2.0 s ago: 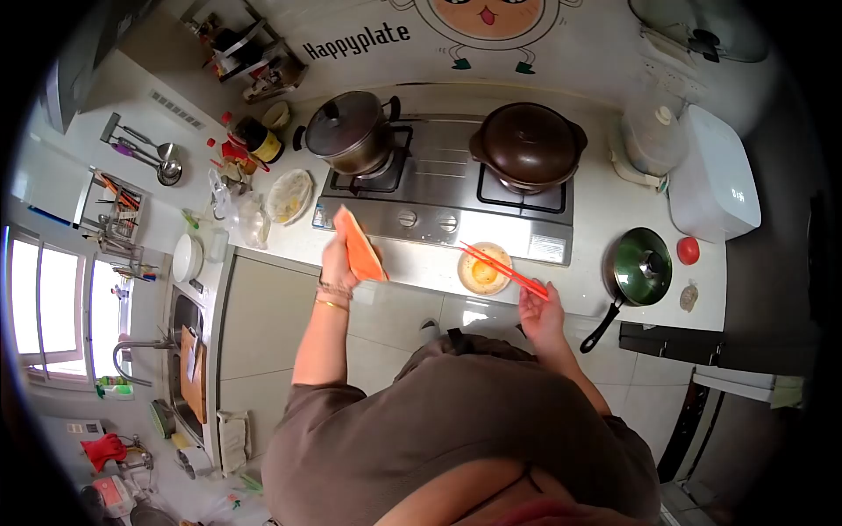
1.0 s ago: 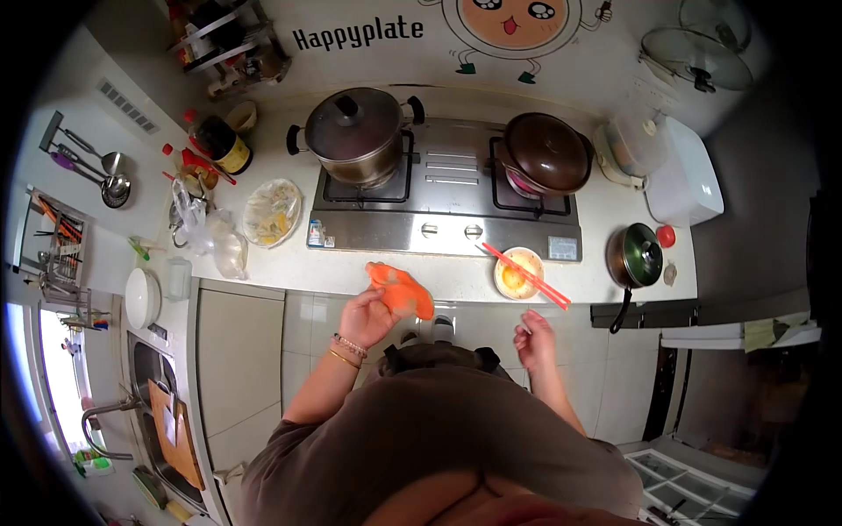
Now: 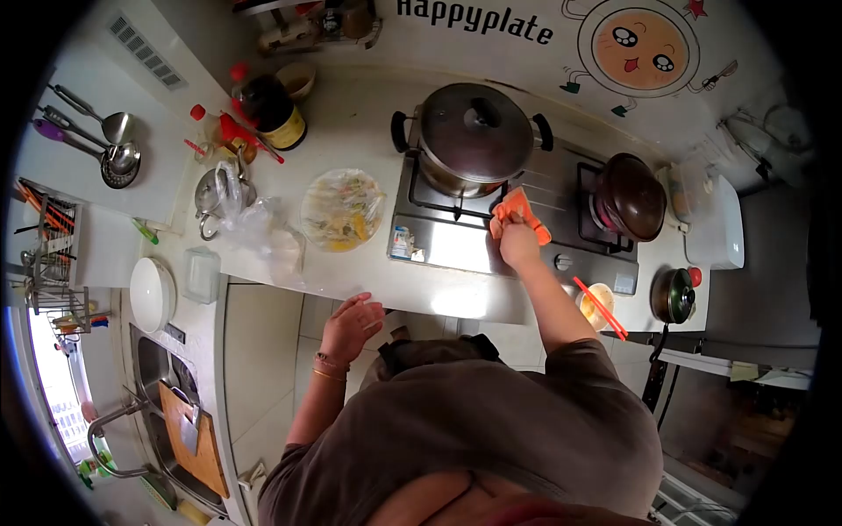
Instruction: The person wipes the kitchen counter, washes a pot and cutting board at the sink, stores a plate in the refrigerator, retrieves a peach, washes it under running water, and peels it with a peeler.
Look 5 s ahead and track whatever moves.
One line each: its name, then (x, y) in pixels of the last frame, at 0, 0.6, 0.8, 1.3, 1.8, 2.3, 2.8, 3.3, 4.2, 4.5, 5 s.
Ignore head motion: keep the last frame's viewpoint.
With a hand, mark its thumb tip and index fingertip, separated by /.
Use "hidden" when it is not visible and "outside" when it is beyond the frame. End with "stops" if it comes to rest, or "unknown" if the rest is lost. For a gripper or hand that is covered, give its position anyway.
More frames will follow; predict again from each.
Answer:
orange cleaning cloth: (518, 214) (409, 238) (451, 222) (348, 211) (390, 232) (543, 232) (539, 171) (550, 131) (375, 101) (328, 138) (343, 92)
plastic-wrapped plate of food: (342, 210) (340, 210) (334, 206) (294, 171) (311, 187) (343, 216) (340, 245) (343, 247) (343, 246) (344, 253) (344, 261)
left hand: (358, 304)/(367, 295) (332, 247)/(333, 234) (331, 242)/(324, 224) (287, 218)/(281, 196) (305, 228)/(299, 208) (336, 255)/(325, 233) (343, 292)/(327, 275) (342, 291)/(328, 276) (339, 289)/(327, 277) (337, 295)/(326, 276) (332, 304)/(320, 281)
right hand: (501, 230)/(505, 221) (425, 255)/(425, 237) (436, 249)/(452, 226) (361, 222)/(354, 208) (395, 254)/(394, 240) (554, 228)/(556, 216) (536, 138)/(535, 138) (553, 128)/(551, 122) (376, 100)/(377, 103) (332, 150)/(334, 154) (344, 87)/(349, 78)

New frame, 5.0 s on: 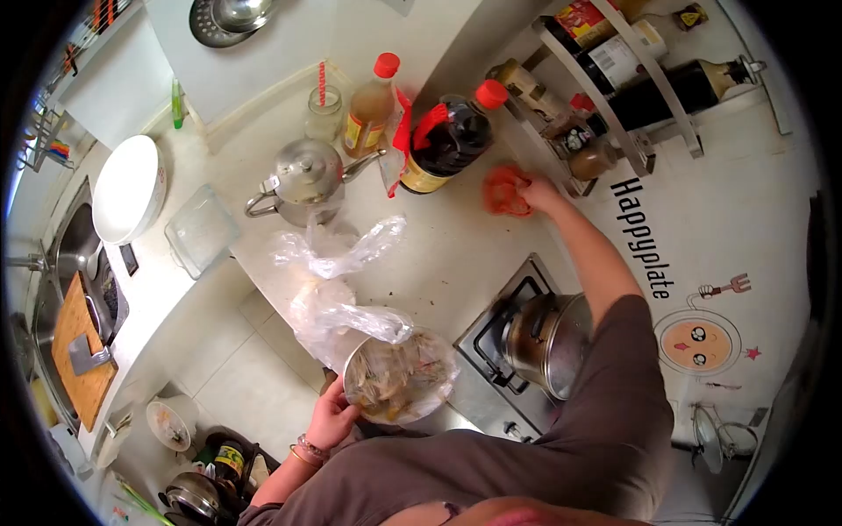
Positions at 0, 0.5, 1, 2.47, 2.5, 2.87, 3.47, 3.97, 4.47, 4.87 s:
orange cleaning cloth: (504, 192) (429, 230) (431, 207) (441, 241) (417, 242) (406, 376) (468, 426) (481, 474) hidden hidden
plastic-wrapped plate of food: (400, 376) (387, 383) (370, 394) (348, 402) (353, 401) (473, 333) (448, 263) (435, 264) hidden hidden
left hand: (360, 407)/(355, 370) (346, 414)/(342, 375) (330, 420)/(327, 383) (297, 432)/(301, 395) (299, 431)/(303, 393) (410, 374)/(426, 341) (416, 292)/(425, 266) (401, 301)/(390, 281) (474, 504)/(466, 494) outside
right hand: (512, 192)/(518, 182) (431, 240)/(425, 237) (433, 219)/(433, 211) (434, 258)/(431, 239) (420, 256)/(415, 237) (408, 353)/(405, 333) (439, 434)/(443, 424) (456, 500)/(462, 490) outside outside

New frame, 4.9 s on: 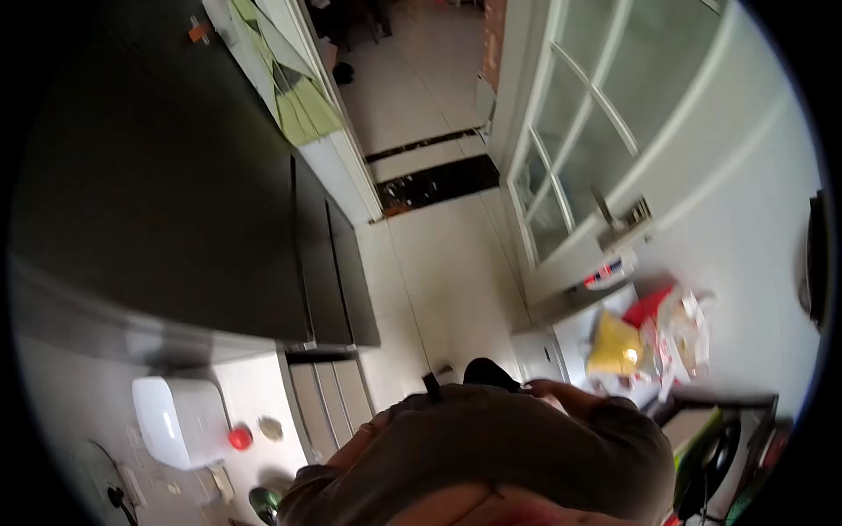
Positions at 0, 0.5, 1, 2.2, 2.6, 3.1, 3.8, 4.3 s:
left hand: (405, 409)/(404, 417) (380, 219)/(378, 239) (367, 116)/(367, 130) (353, 13)/(354, 14) (337, 17)/(337, 20) outside outside outside
right hand: (517, 391)/(522, 390) (473, 178)/(477, 184) (450, 86)/(453, 92) (411, 17)/(412, 19) outside outside outside outside

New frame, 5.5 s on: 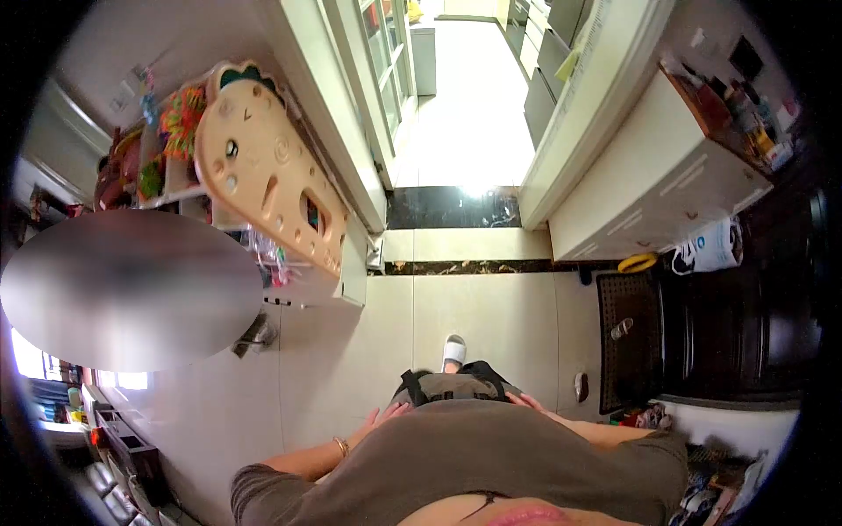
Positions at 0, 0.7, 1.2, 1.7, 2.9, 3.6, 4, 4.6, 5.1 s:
left hand: (402, 445)/(411, 415) (414, 173)/(424, 160) (441, 63)/(448, 59) outside outside outside outside outside outside
right hand: (519, 425)/(505, 406) (520, 168)/(500, 158) (506, 49)/(498, 48) (500, 10)/(499, 13) outside outside outside outside outside

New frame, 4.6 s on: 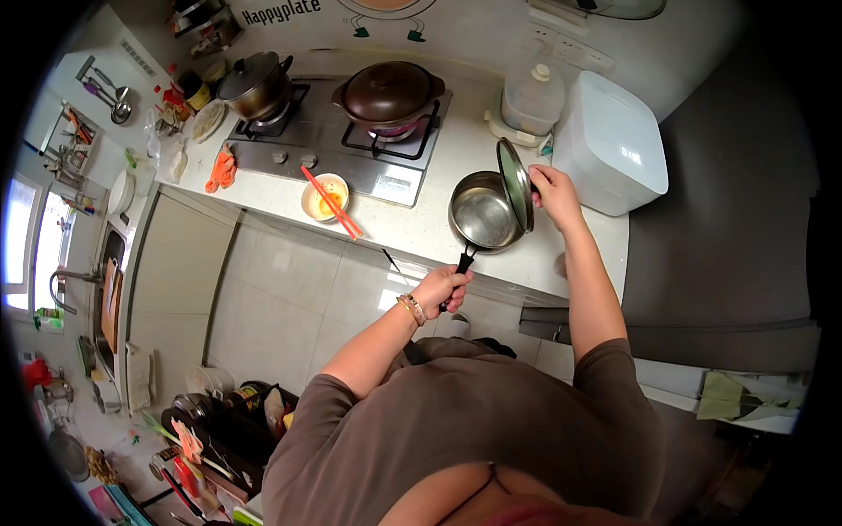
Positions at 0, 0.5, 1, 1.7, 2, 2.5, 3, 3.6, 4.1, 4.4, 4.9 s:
small saucepan with black handle: (487, 212) (421, 206) (193, 267) (97, 322) (82, 338) (84, 344) (83, 342) (82, 340) (75, 310) (76, 298) (78, 291)
green glass pot lid: (514, 185) (415, 189) (168, 274) (122, 242) (132, 241) (129, 240) stops
wooden cutting board: (109, 304) (109, 304) (109, 304) (109, 304) (109, 304) (109, 304) (124, 306) (125, 330) stops
left hand: (472, 276)/(470, 280) (405, 298)/(397, 305) (177, 342)/(184, 350) (100, 339)/(103, 331) (88, 349)/(89, 346) (93, 349)/(93, 351) (93, 351)/(92, 355) (96, 349)/(97, 352) (83, 329)/(84, 326) (81, 326)/(84, 322) (81, 314)/(83, 314)
right hand: (530, 171)/(524, 176) (403, 171)/(406, 150) (146, 284)/(136, 272) (110, 242)/(109, 237) (119, 244)/(118, 240) (110, 247)/(108, 241) (110, 263)/(117, 258) (106, 289)/(113, 284) (101, 277)/(101, 270) (91, 268)/(91, 266) (93, 242)/(92, 237)

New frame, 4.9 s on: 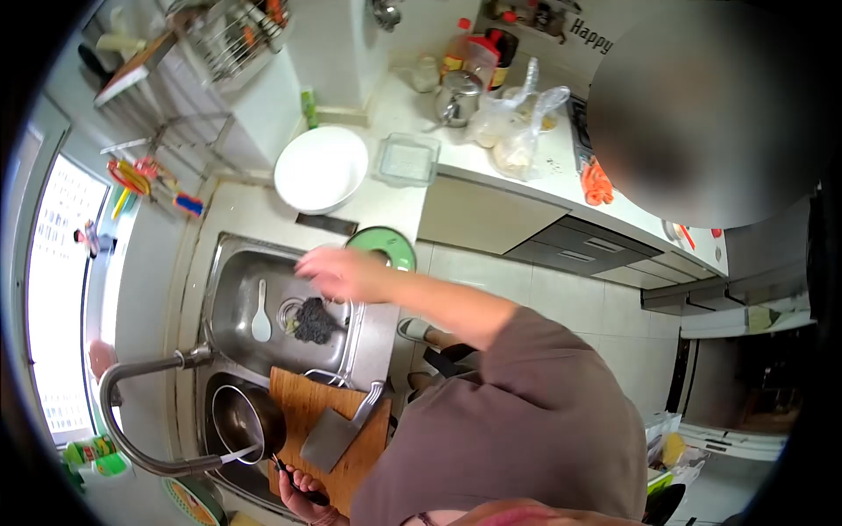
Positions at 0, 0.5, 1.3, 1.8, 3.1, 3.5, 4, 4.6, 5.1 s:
orange cleaning cloth: (596, 183) (594, 178) (244, 460) (250, 457) (260, 429) (270, 443) (256, 448) (258, 439) (222, 420)
small saucepan with black handle: (247, 422) (265, 412) (242, 465) (240, 470) (239, 461) (237, 464) (229, 462) (229, 466) (230, 472)
left hand: (277, 469)/(287, 468) (300, 446)/(300, 446) (294, 476)/(293, 477) (295, 477)/(293, 479) (289, 465)/(286, 467) (287, 469)/(282, 472) (276, 467)/(271, 469) (277, 468)/(274, 470) (275, 497)/(272, 496)
right hand: (324, 282)/(312, 269) (591, 187)/(597, 175) (253, 451)/(237, 446) (278, 461)/(270, 457) (271, 428)/(256, 421) (274, 438)/(272, 436) (253, 458)/(256, 456) (267, 440)/(266, 437) (214, 414)/(209, 413)

